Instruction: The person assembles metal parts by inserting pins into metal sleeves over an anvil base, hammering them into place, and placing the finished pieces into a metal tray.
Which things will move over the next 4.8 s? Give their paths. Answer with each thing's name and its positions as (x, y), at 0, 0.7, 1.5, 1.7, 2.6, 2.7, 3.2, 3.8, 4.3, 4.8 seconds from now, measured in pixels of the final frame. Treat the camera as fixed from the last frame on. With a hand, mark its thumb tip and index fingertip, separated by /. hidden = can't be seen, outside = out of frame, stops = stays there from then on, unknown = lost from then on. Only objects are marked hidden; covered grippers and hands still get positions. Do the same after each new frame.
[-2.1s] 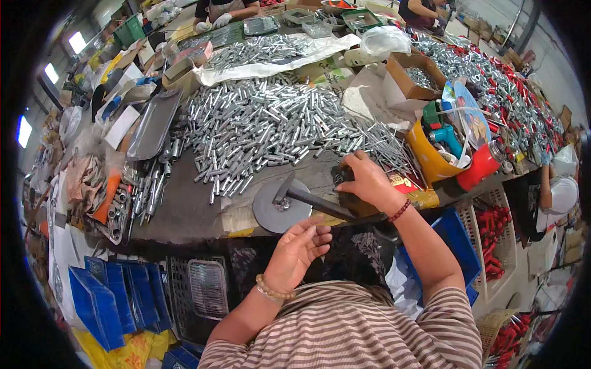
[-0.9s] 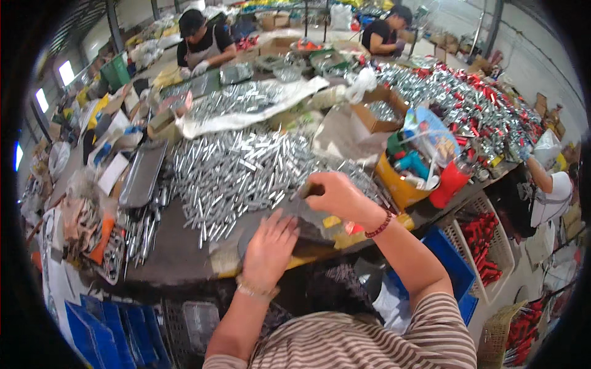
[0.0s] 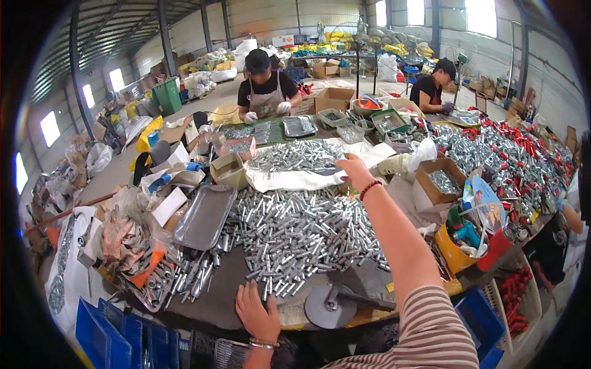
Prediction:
beige plastic tub of black pins: (331, 118) (331, 118) (331, 118) (331, 118) (331, 118) (331, 118) (331, 118) (326, 157) (392, 221) (400, 244)
right hand: (332, 166)/(339, 158) (350, 141)/(338, 149) (348, 147)/(341, 158) (352, 149)/(346, 157) (347, 152)/(342, 160) (348, 151)/(343, 161) (343, 143)/(338, 155) (334, 159)/(330, 164) (423, 220)/(415, 220) (429, 250)/(419, 246)

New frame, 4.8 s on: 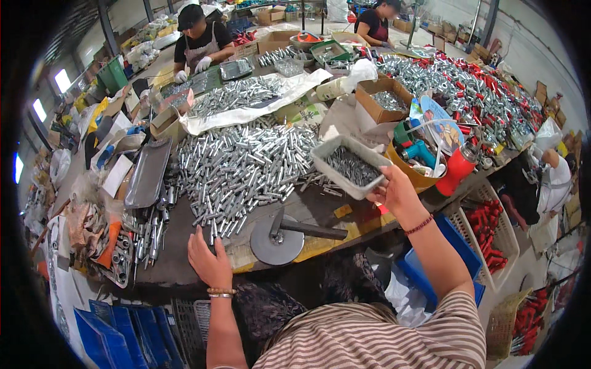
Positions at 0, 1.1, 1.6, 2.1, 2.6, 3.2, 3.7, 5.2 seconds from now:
beige plastic tub of black pins: (350, 166) (335, 120) stops
handful of small black pins: hidden hidden (334, 123) (323, 135) (313, 199) stops
thin silver metal rod: hidden hidden hidden hidden hidden hidden (307, 210) (288, 245)
left hand: (216, 240)/(197, 228) (223, 246)/(205, 232) (224, 246)/(207, 232) (222, 244)/(204, 231) (223, 241)/(204, 228) (217, 232)/(212, 224) (246, 226)/(240, 220) (269, 256)/(266, 249)
right hand: (382, 169)/(371, 167) (342, 134)/(342, 121) (339, 136)/(334, 129) (329, 144)/(326, 140) (326, 205)/(323, 192) (345, 191)/(345, 182) (315, 220)/(308, 204) (304, 243)/(302, 239)

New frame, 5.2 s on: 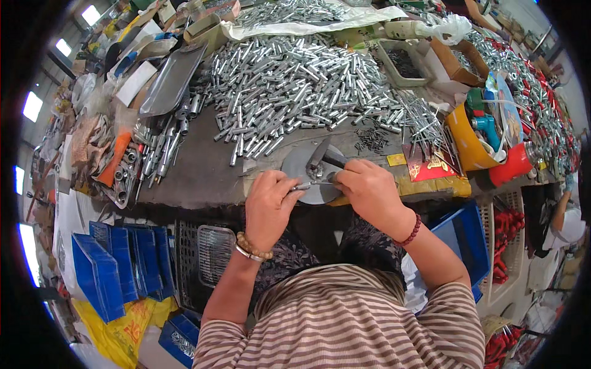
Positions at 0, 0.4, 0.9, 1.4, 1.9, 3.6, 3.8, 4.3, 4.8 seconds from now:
dark-handled hammer: (336, 161) (336, 161) (336, 161) (336, 161) (336, 161) (336, 161) (336, 161) (338, 188) (344, 180)
right hand: (343, 185)/(341, 180) (343, 188)/(342, 186) (339, 188)/(339, 180) (339, 187)/(338, 181) (367, 156)/(367, 148) (312, 191)/(301, 176) (358, 171)/(352, 153) (362, 202)/(345, 189) (364, 197)/(349, 183)

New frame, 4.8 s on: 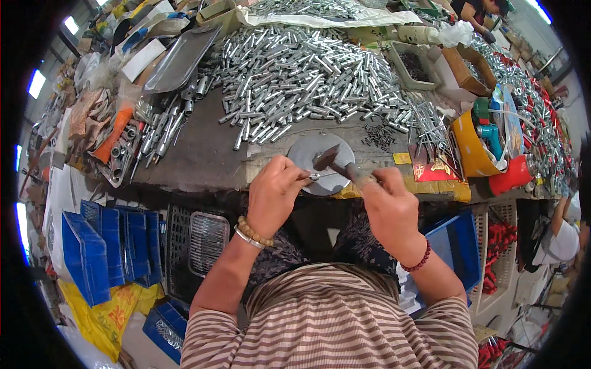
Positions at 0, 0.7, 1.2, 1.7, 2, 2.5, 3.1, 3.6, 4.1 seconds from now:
dark-handled hammer: (352, 173) (345, 149) (343, 150) (346, 150) (353, 163) (345, 157) (347, 153) stops
silver metal sleeve: (308, 176) (311, 176) (308, 178) (309, 179) (307, 178) (306, 181) (311, 181) (270, 194) (205, 265)
thin silver metal rod: (329, 174) (338, 176) (333, 182) (337, 179) (338, 179) (335, 180) (322, 209) (286, 225) hidden
left hand: (303, 181)/(303, 174) (305, 182)/(315, 170) (299, 184)/(312, 171) (297, 182)/(311, 172) (300, 182)/(301, 174) (299, 185)/(302, 177) (304, 196)/(293, 171) (275, 209)/(259, 194) (210, 265)/(203, 265)
right hand: (369, 192)/(356, 176) (355, 177)/(356, 168) (352, 183)/(352, 178) (360, 169)/(357, 158) (371, 184)/(365, 166) (361, 178)/(353, 164) (325, 226)/(330, 214) (312, 237)/(307, 207) (308, 239)/(303, 213)

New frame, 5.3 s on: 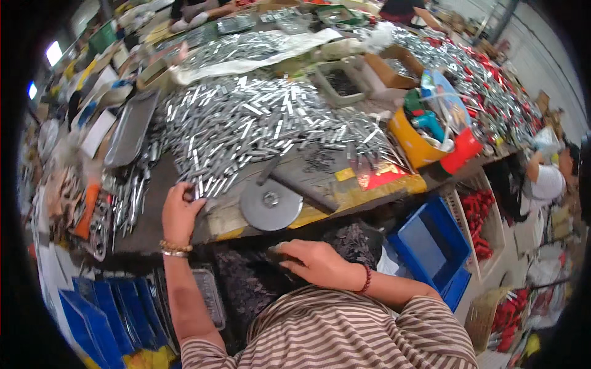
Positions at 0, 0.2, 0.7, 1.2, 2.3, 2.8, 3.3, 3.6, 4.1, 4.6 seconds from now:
silver metal sleeve: hidden (186, 195) (249, 211) (262, 216) (266, 219) (267, 219) (269, 218) (269, 217) hidden hidden
left hand: (198, 203)/(190, 189) (193, 201)/(187, 188) (252, 215)/(248, 207) (263, 220)/(257, 215) (265, 222)/(262, 216) (264, 223)/(262, 216) (265, 221)/(263, 215) (266, 221)/(264, 213) (260, 221)/(261, 216) (264, 219)/(256, 217)
right hand: (286, 265)/(278, 249) (342, 208)/(339, 198) (367, 165)/(365, 160) (306, 216)/(303, 212) (303, 201)/(298, 199) (317, 173)/(314, 169) (310, 183)/(311, 175) (284, 214)/(285, 206) (283, 216)/(282, 211) (277, 216)/(278, 212)

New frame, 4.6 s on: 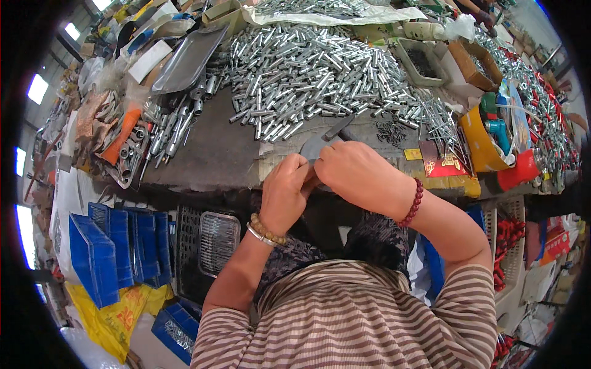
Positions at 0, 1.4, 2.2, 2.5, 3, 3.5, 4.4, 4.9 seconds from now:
dark-handled hammer: (346, 135) (360, 146) (361, 177) (355, 186) (353, 151) (348, 148) (362, 161) (354, 155)
left hand: (316, 178)/(309, 174) (316, 178)/(316, 172) (317, 181)/(316, 175) (314, 179)/(315, 172) (314, 181)/(326, 166) (314, 180)/(327, 166) (311, 180)/(314, 171) (314, 181)/(316, 172)
right hand: (332, 178)/(334, 174) (378, 167)/(375, 147) (382, 203)/(371, 187) (377, 207)/(363, 190) (370, 169)/(368, 150) (359, 177)/(357, 169) (377, 180)/(368, 157) (370, 181)/(360, 163)

